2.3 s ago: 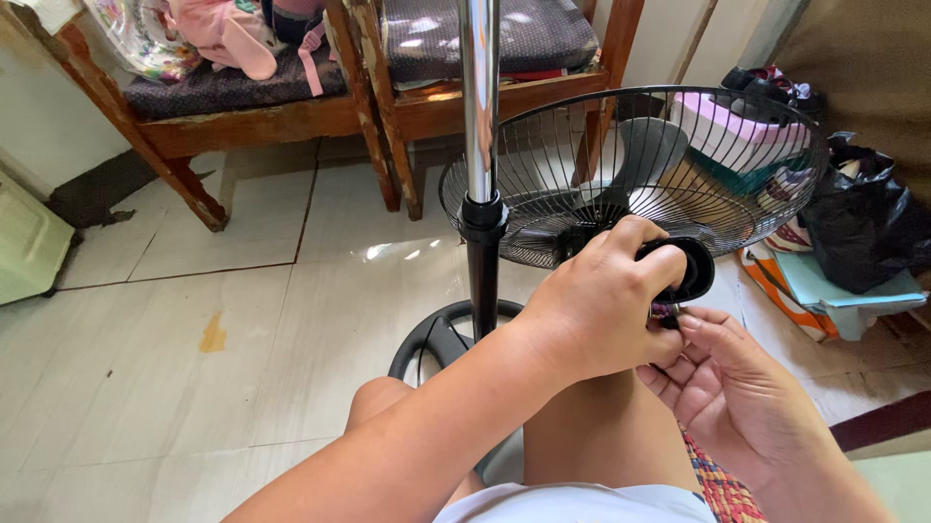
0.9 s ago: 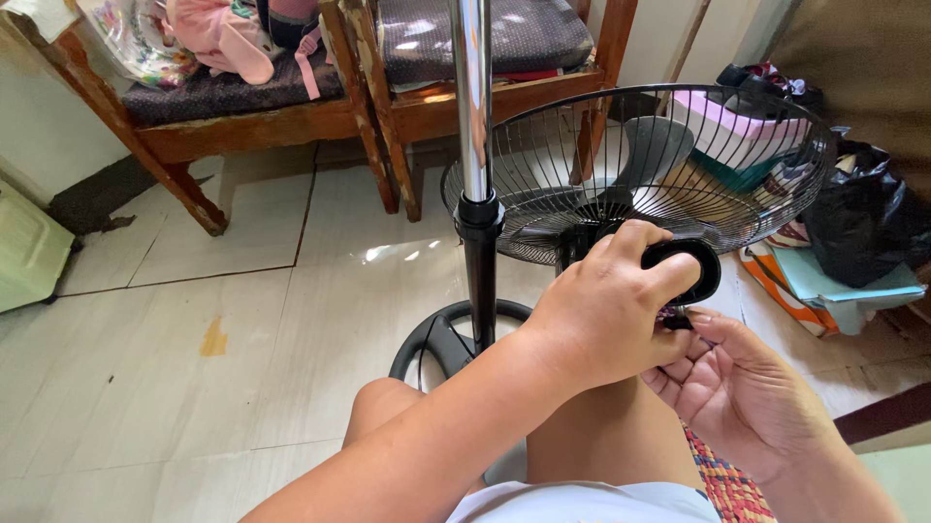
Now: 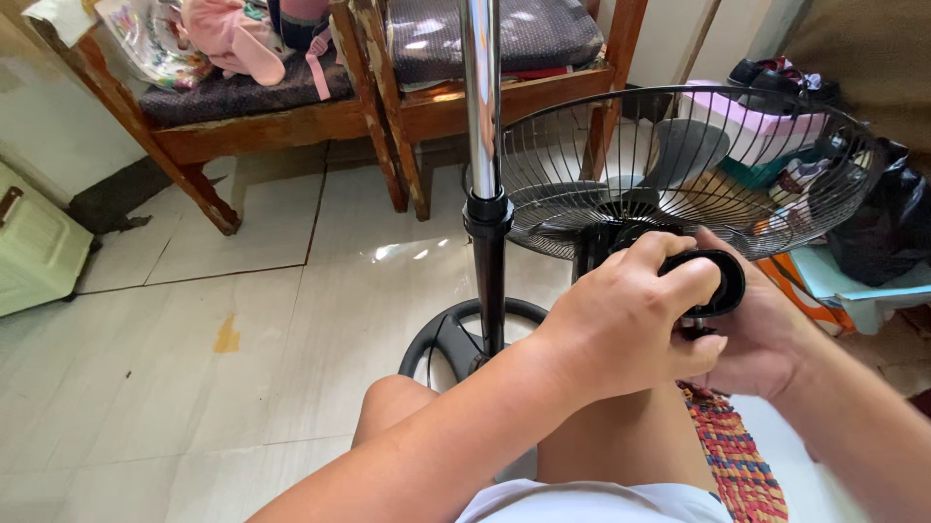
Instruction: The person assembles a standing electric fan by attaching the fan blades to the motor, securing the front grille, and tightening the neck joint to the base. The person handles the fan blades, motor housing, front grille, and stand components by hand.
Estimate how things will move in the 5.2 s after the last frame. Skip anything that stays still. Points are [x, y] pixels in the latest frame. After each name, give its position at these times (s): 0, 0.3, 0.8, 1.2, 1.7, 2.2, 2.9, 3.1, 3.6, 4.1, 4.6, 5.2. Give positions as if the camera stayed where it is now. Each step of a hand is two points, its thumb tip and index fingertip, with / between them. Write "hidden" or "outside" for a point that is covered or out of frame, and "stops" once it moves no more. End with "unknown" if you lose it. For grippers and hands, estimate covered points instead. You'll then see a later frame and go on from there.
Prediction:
black fan head with wire grille and blades: [647, 218] [640, 209] [696, 219] [692, 67] [681, 209] [682, 214] [691, 223] [680, 193] [615, 50] outside [486, 6] outside
fan stand with chrome pole and round base: [487, 215] [487, 215] [487, 215] [487, 215] [487, 215] [482, 215] [489, 234] [491, 234] [487, 236] [479, 220] stops
small black locking knob screw: [695, 333] [728, 332] [756, 320] [766, 198] [721, 287] [727, 306] [726, 316] [726, 291] [662, 169] hidden hidden hidden
left hand: [712, 346]/[706, 287] [719, 307]/[708, 238] [624, 268]/[616, 255] [552, 178]/[541, 174] [511, 35]/[459, 36] [501, 86]/[484, 111] [502, 155]/[492, 157] [507, 171]/[496, 179] [515, 180]/[489, 181] [499, 173]/[480, 162] [501, 163]/[485, 166] [495, 156]/[473, 132]
right hand: [706, 234]/[661, 261] [707, 232]/[676, 257] [737, 230]/[706, 266] [768, 92]/[710, 142] [717, 217]/[691, 241] [722, 231]/[688, 264] [729, 238]/[694, 270] [726, 210]/[689, 243] [656, 70]/[619, 112] outside outside [476, 7]/[476, 7]

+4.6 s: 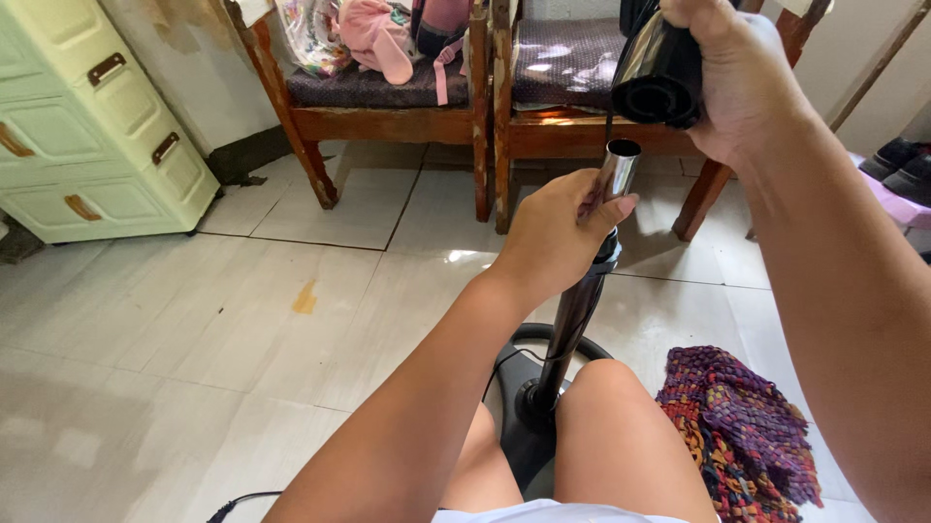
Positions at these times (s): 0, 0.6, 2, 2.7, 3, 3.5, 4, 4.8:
black fan head with wire grille and blades: [658, 44] [650, 27] [648, 37] [530, 24] [493, 28] [503, 36] stops
left hand: [635, 199]/[614, 197] [631, 190]/[608, 161] [676, 59]/[655, 4] [710, 34]/[657, 46] [691, 46]/[643, 46] [687, 55]/[643, 55] [677, 61]/[636, 57] [691, 51]/[646, 64]
right hand: [673, 10]/[659, 13] [650, 45]/[648, 44] [624, 73]/[655, 89] [603, 134]/[667, 41] [706, 146]/[707, 117] [599, 232]/[595, 213] [577, 228]/[576, 223] [658, 159]/[652, 165]

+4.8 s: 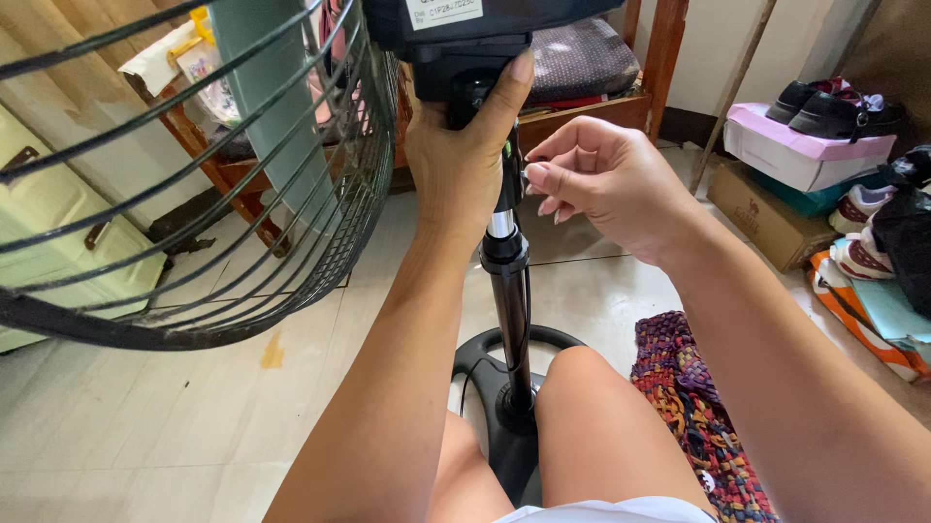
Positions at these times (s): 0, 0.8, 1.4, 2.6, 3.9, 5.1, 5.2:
black fan head with wire grille and blades: [356, 80] [357, 76] [361, 76] [367, 84] [370, 79] [380, 80] [379, 82]
right hand: [535, 164]/[535, 168] [538, 159]/[543, 189] [544, 154]/[541, 179] [543, 168]/[546, 188] [534, 163]/[538, 183] stops

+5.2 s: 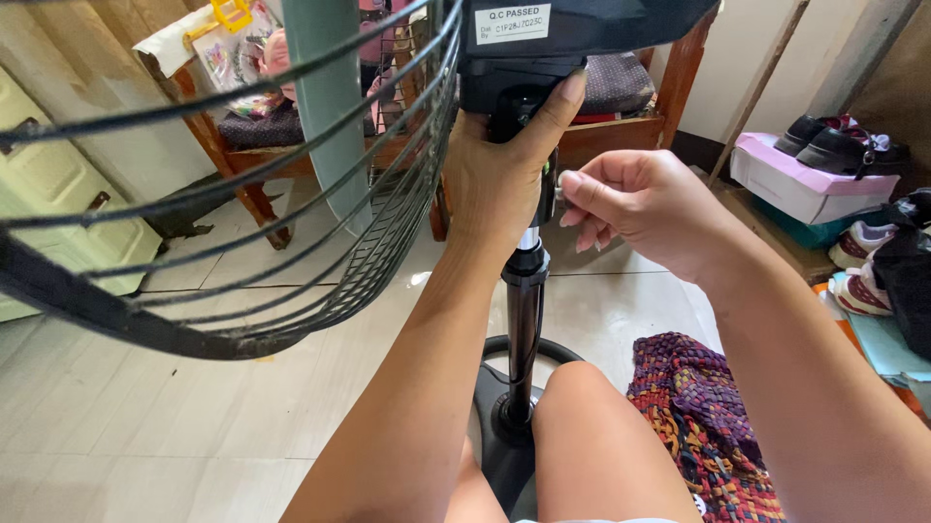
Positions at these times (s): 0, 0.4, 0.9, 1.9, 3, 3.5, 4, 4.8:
black fan head with wire grille and blades: [419, 87] [424, 89] [422, 85] [435, 56] [438, 65] [446, 69] [418, 77] [401, 57]
small black locking knob screw: [567, 190] [568, 195] [571, 194] [574, 183] [567, 192] [567, 194] [576, 167] [576, 167]
left hand: [579, 89]/[546, 90] [581, 91]/[544, 84] [583, 90]/[545, 87] [585, 93]/[554, 91] [585, 105]/[550, 96] [584, 130]/[555, 121] [577, 124]/[558, 124] [577, 77]/[563, 76]
right hand: [568, 188]/[566, 197] [572, 192]/[568, 191] [573, 182]/[570, 200] [577, 212]/[571, 208] [581, 187]/[576, 228] [583, 192]/[576, 233] [502, 270]/[506, 256] [579, 218]/[568, 210]

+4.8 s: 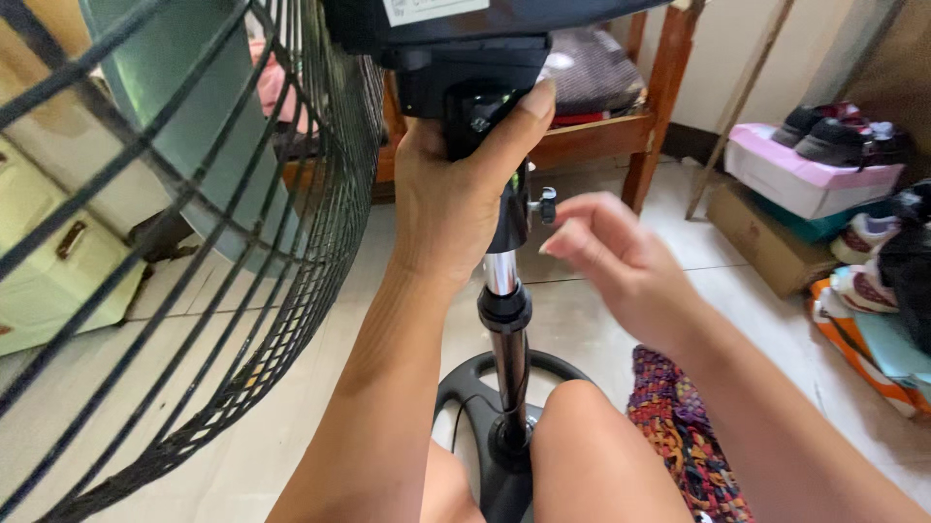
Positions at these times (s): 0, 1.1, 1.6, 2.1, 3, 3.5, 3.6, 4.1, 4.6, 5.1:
black fan head with wire grille and blades: [335, 87] [328, 72] [334, 73] [337, 71] [343, 67] [339, 73] [342, 74] [339, 74] [339, 67] [340, 53]
small black locking knob screw: [547, 205] [542, 197] [537, 202] [539, 196] [535, 199] [533, 199] [533, 200] [530, 193] stops
left hand: [541, 104]/[526, 99] [546, 90]/[527, 82] [547, 91]/[527, 81] [552, 90]/[532, 84] [551, 94]/[537, 86] [547, 91]/[534, 83] [547, 92]/[534, 83] [544, 91]/[529, 80] stops
right hand: [556, 245]/[545, 234] [545, 199]/[548, 200] [543, 178]/[545, 221] [541, 186]/[550, 192] [544, 170]/[545, 201] [546, 171]/[542, 202] [544, 164]/[539, 205] [542, 174]/[539, 191] [541, 176]/[544, 184] [539, 177]/[547, 175]

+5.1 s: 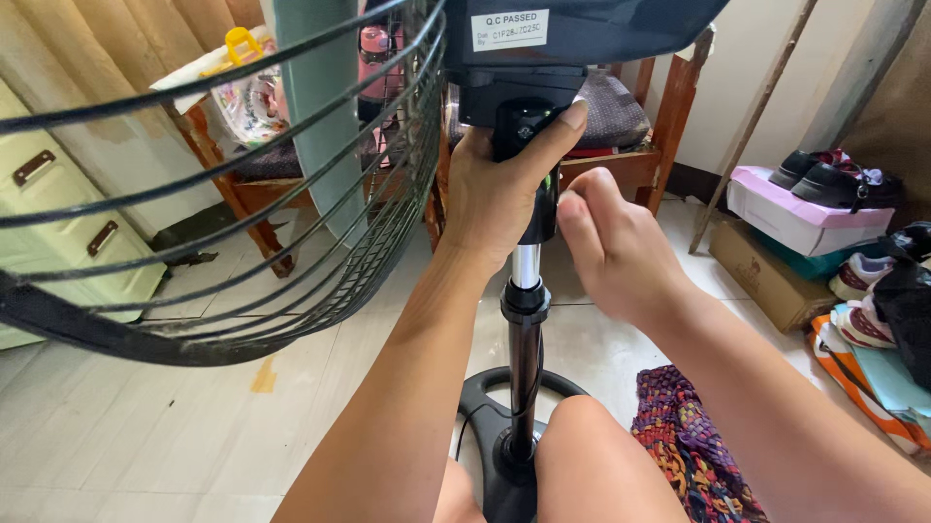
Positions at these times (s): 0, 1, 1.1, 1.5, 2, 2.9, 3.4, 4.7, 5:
black fan head with wire grille and blades: [407, 87] [406, 91] [408, 91] [413, 92] [414, 93] [405, 91] [424, 98] [394, 97] [396, 94]
left hand: [574, 118]/[558, 118] [573, 118]/[561, 115] [573, 118]/[561, 117] [576, 118]/[561, 115] [574, 117]/[561, 114] [573, 124]/[566, 121] [582, 120]/[548, 110] [589, 94]/[572, 98] [580, 93]/[567, 89]
right hand: [566, 196]/[572, 196] [567, 184]/[570, 229] [562, 178]/[570, 231] [567, 184]/[572, 211] [558, 202]/[558, 187] [565, 193]/[568, 216] [601, 163]/[588, 202] [491, 251]/[513, 292] [570, 207]/[559, 194]

